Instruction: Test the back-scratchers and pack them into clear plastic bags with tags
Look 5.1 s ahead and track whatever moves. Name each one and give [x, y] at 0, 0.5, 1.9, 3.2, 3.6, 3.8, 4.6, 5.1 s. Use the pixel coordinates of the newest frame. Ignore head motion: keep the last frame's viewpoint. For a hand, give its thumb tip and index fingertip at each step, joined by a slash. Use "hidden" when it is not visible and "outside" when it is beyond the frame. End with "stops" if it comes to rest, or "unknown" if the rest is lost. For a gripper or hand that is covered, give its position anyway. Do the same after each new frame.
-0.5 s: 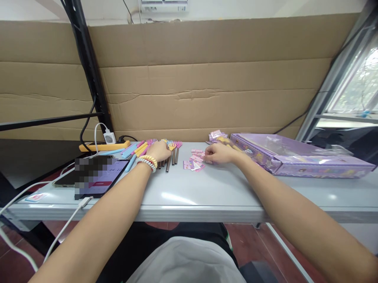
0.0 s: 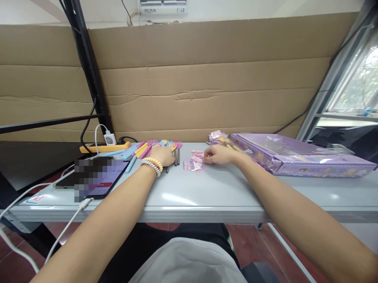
metal back-scratcher rod with yellow claw: [172, 149] hidden [209, 144] [216, 141] [217, 141] [212, 140] [214, 137] [217, 135]
yellow back-scratcher handle: [141, 149] [141, 149] [141, 149] hidden hidden hidden [163, 140] [176, 142]
left hand: [173, 158]/[169, 159] [173, 158]/[170, 158] [185, 150]/[180, 161] [151, 148]/[145, 149] [140, 150]/[135, 149] [139, 150]/[135, 148] [159, 143]/[158, 142] [169, 143]/[170, 144]
right hand: [205, 161]/[209, 163] [204, 161]/[208, 162] [205, 148]/[208, 147] [209, 144]/[211, 144] [210, 145]/[213, 145] [205, 146]/[209, 144] [204, 142]/[210, 139] [207, 138]/[214, 136]

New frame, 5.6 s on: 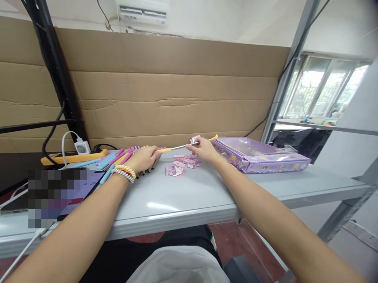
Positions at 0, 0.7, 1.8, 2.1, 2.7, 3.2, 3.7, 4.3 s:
metal back-scratcher rod with yellow claw: [195, 143] [192, 148] [190, 150] [186, 149] [183, 150] [179, 154] [181, 153] [184, 154]
yellow back-scratcher handle: [160, 151] [160, 155] [161, 156] [156, 154] [151, 155] [150, 156] [156, 155] [162, 157]
left hand: [161, 151]/[157, 158] [164, 154]/[156, 163] [167, 155]/[157, 164] [165, 152]/[151, 163] [159, 150]/[145, 160] [151, 149]/[146, 159] [154, 149]/[151, 155] [170, 156]/[161, 162]
right hand: [185, 146]/[193, 146] [184, 149]/[193, 154] [178, 152]/[189, 155] [184, 152]/[185, 148] [187, 153]/[191, 152] [180, 156]/[190, 157] [177, 156]/[187, 157] [180, 159]/[184, 158]

